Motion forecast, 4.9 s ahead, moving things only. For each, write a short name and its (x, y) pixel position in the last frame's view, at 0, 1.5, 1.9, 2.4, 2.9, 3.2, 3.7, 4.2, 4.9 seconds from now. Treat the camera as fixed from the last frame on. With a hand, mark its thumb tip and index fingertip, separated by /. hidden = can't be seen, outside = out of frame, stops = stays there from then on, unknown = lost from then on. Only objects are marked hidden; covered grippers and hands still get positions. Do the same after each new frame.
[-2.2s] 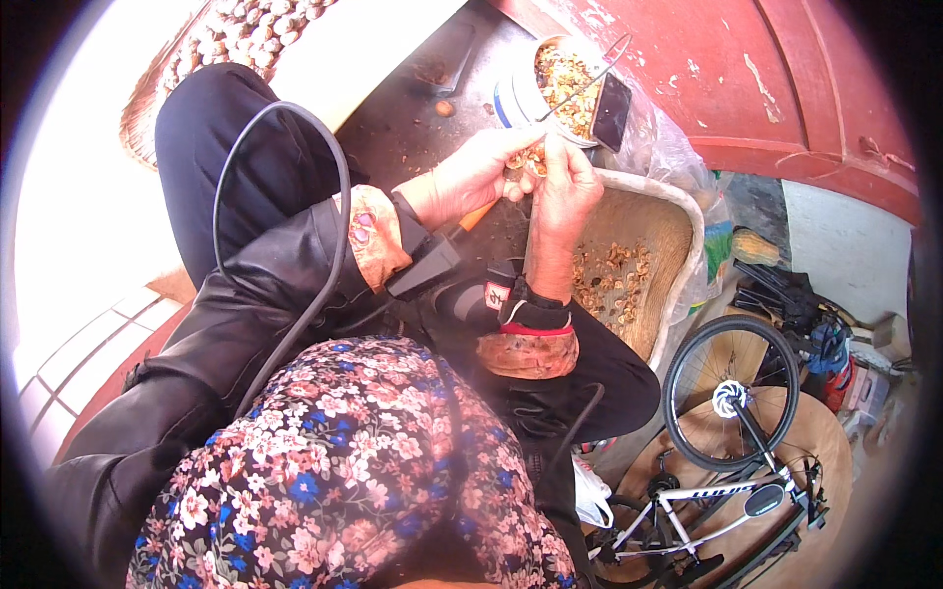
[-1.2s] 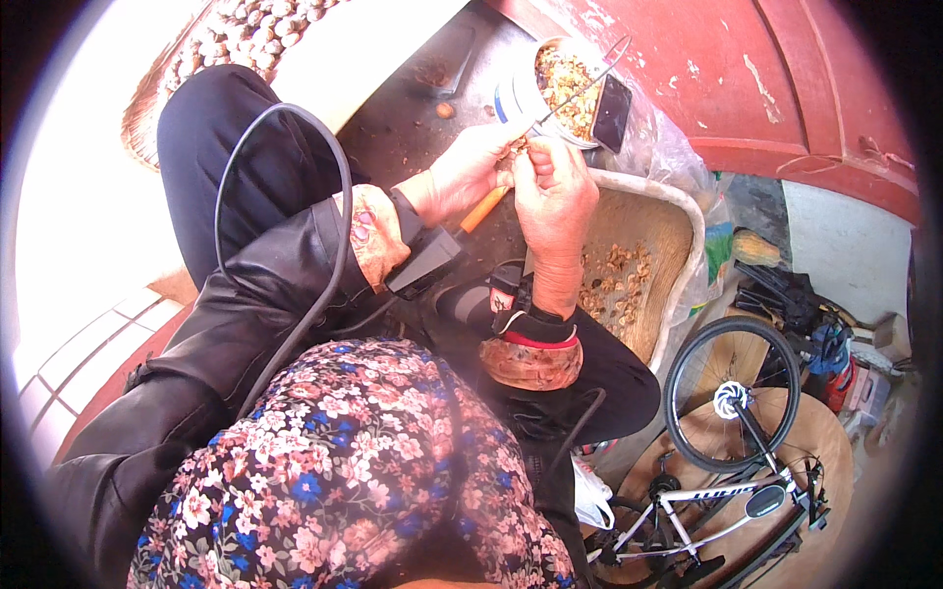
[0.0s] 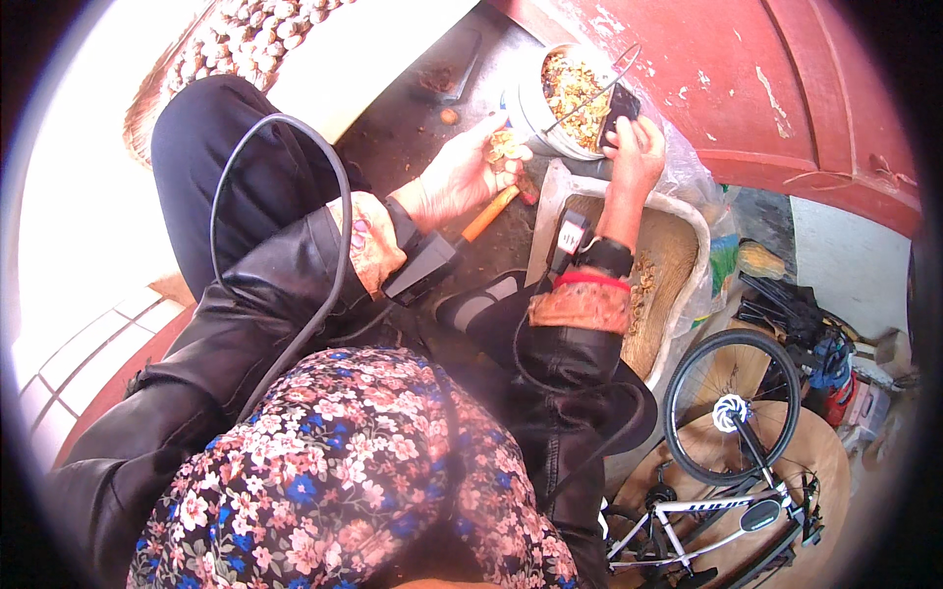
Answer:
cracked walnut pieces: (504, 146) (510, 164) (516, 170) (530, 176) (531, 172) (518, 178) (534, 174) (540, 180) hidden
left hand: (501, 114)/(516, 132) (514, 117)/(566, 151) (510, 111)/(561, 141) (501, 98)/(563, 124) (508, 95)/(582, 138) (507, 101)/(579, 150) (502, 98)/(576, 141) (509, 107)/(572, 155) (547, 156)/(572, 199)
right hand: (620, 118)/(628, 116) (509, 176)/(518, 165) (516, 187)/(526, 160) (536, 190)/(541, 158) (546, 207)/(554, 183) (511, 190)/(516, 179) (567, 190)/(569, 173) (551, 183)/(547, 173) (615, 190)/(610, 183)

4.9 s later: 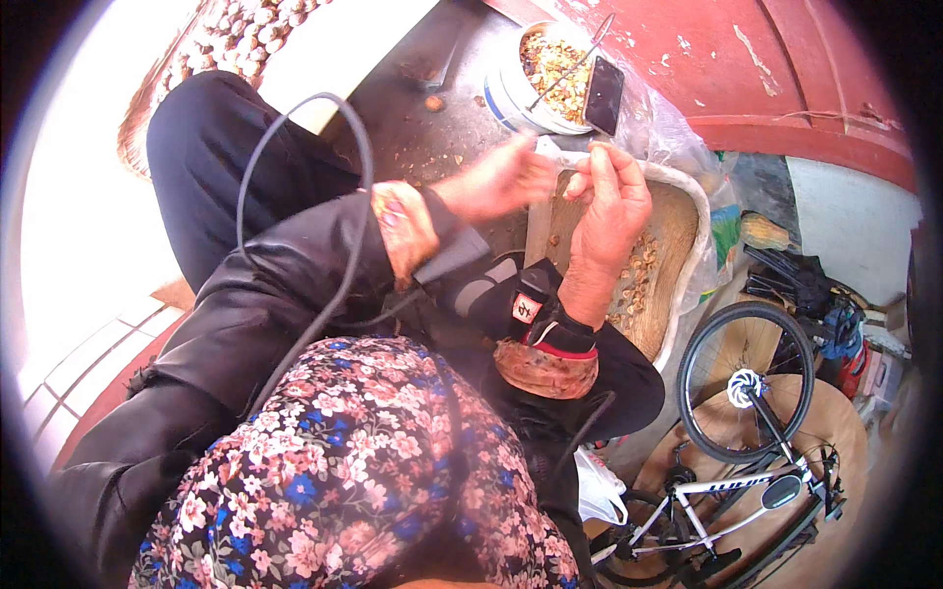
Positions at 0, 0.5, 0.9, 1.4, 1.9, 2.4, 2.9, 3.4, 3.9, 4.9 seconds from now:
small sledgehammer with yellow-orange handle: (452, 205) (452, 205) (452, 205) (471, 197) (465, 160) (426, 128) (441, 126) (463, 158) (456, 165) (456, 165)
brown walnut: (435, 103) (435, 103) (435, 103) (409, 102) (411, 112) (401, 113) (406, 114) (417, 94) (478, 100) (510, 112)
left hand: (532, 130)/(562, 171) (493, 163)/(502, 182) (444, 156)/(449, 166) (410, 121)/(408, 105) (412, 129)/(412, 111) (405, 132)/(402, 113) (404, 130)/(406, 111) (416, 98)/(424, 97) (479, 86)/(492, 90) (512, 103)/(526, 99)
right hand: (600, 151)/(594, 145) (583, 119)/(578, 120) (557, 101)/(559, 103) (458, 208)/(475, 215) (450, 176)/(450, 184) (411, 155)/(432, 157) (423, 149)/(446, 150) (446, 165)/(451, 171) (475, 112)/(490, 93) (523, 125)/(536, 111)

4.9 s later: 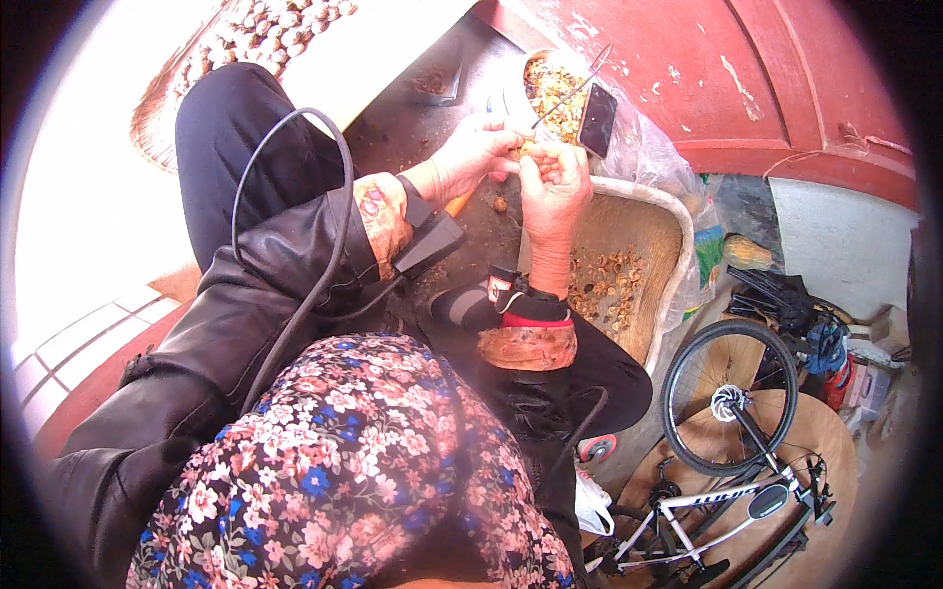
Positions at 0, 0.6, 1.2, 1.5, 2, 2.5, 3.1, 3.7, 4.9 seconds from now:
brown walnut: (522, 149) (530, 151) (528, 151) (518, 148) (523, 146) (529, 154) (535, 157) (535, 160) (540, 166)
left hand: (519, 140)/(530, 137) (525, 138)/(538, 135) (527, 138)/(537, 138) (518, 132)/(529, 135) (521, 126)/(529, 131) (531, 135)/(532, 143) (536, 145)/(538, 141) (540, 144)/(533, 151) (546, 158)/(543, 156)
right hand: (529, 161)/(542, 148) (556, 168)/(562, 158) (534, 152)/(541, 140) (536, 150)/(539, 140) (578, 163)/(561, 148) (538, 148)/(533, 144) (547, 147)/(535, 144) (548, 150)/(539, 146) (554, 150)/(552, 145)

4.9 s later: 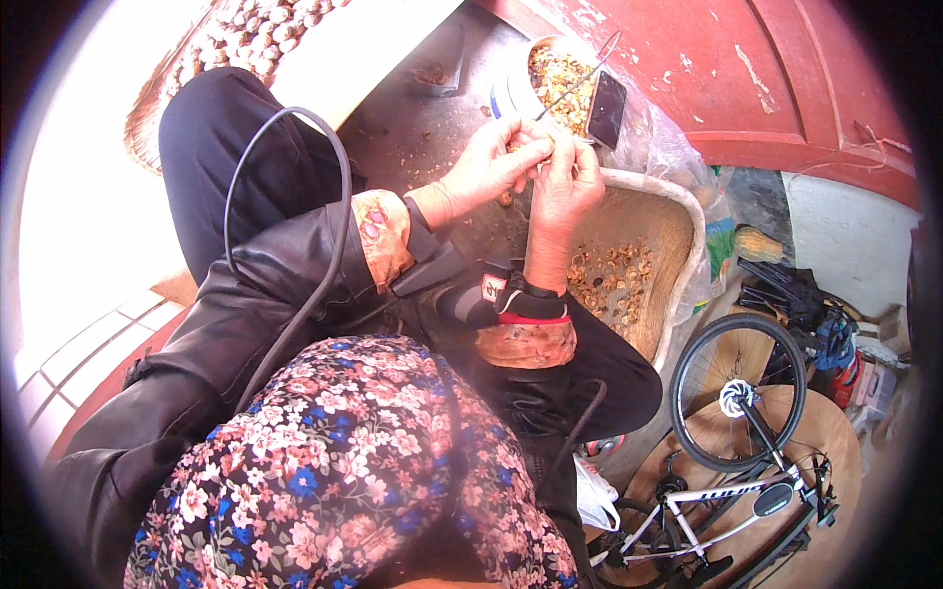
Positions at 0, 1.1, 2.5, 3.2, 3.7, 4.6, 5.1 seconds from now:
brown walnut: (544, 156) (542, 147) (541, 151) (551, 149) (547, 148) (528, 150) (524, 148)
left hand: (549, 148)/(546, 146) (535, 134)/(542, 143) (536, 145)/(550, 154) (539, 131)/(550, 145) (541, 130)/(549, 147) (529, 128)/(533, 143) (521, 126)/(523, 143)
right hand: (559, 139)/(557, 134) (526, 160)/(549, 136) (532, 169)/(546, 139) (547, 163)/(562, 131) (553, 157)/(555, 131) (541, 143)/(542, 145) (547, 141)/(540, 143)

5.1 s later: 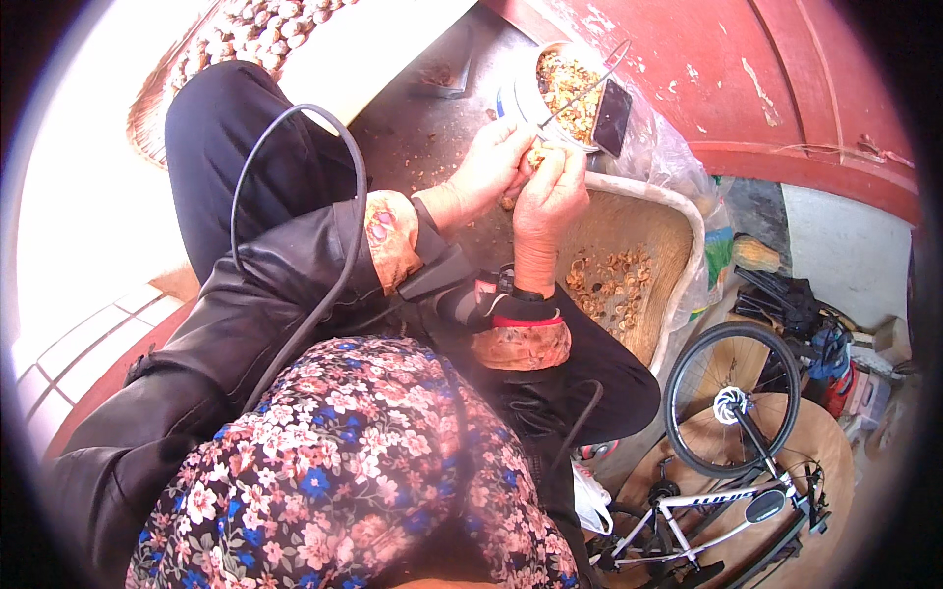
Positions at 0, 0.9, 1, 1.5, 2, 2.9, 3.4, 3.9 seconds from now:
brown walnut: (536, 153) (541, 157) (541, 157) (534, 152) (526, 160) (515, 151) (458, 147) (466, 129)
left hand: (535, 132)/(536, 148) (541, 141)/(555, 150) (540, 138)/(554, 145) (533, 134)/(545, 138) (537, 144)/(544, 144) (522, 124)/(533, 128) (456, 128)/(465, 138) (458, 105)/(476, 114)
right hand: (559, 147)/(553, 148) (563, 145)/(567, 146) (563, 145)/(566, 144) (556, 153)/(559, 147) (545, 166)/(547, 159) (547, 166)/(545, 163) (479, 83)/(484, 88) (507, 90)/(504, 94)

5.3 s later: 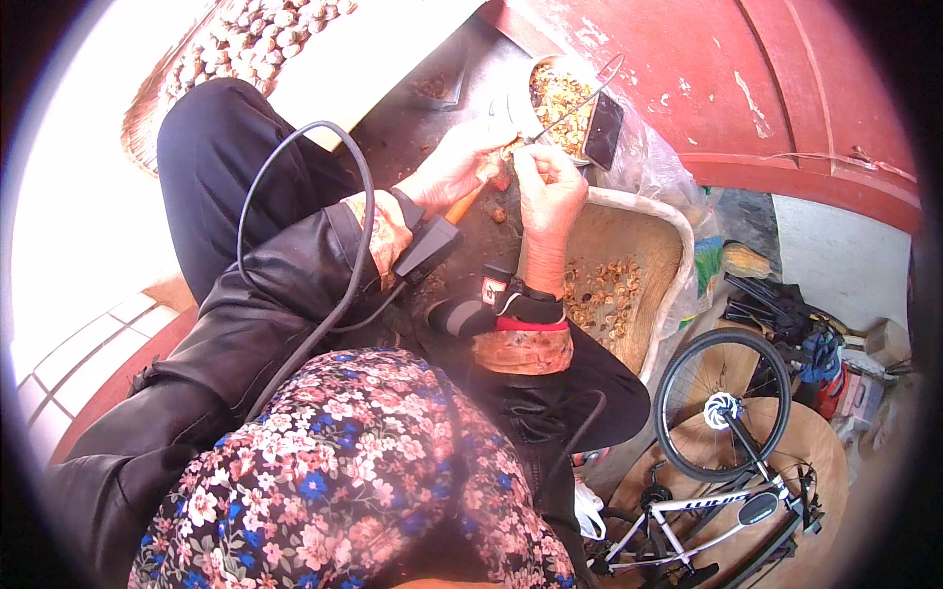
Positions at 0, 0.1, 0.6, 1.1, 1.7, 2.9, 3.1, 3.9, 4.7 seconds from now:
left hand: (506, 133)/(512, 131) (504, 131)/(512, 132) (492, 122)/(506, 133) (493, 126)/(512, 133) (512, 138)/(525, 148) (508, 127)/(547, 140) (506, 130)/(543, 140) (480, 110)/(529, 119) (491, 111)/(541, 125)
right hand: (520, 153)/(523, 149) (521, 151)/(523, 150) (588, 142)/(586, 142) (517, 140)/(509, 134) (514, 153)/(517, 148) (510, 168)/(520, 161) (521, 163)/(532, 155) (527, 153)/(527, 143) (568, 157)/(565, 139)

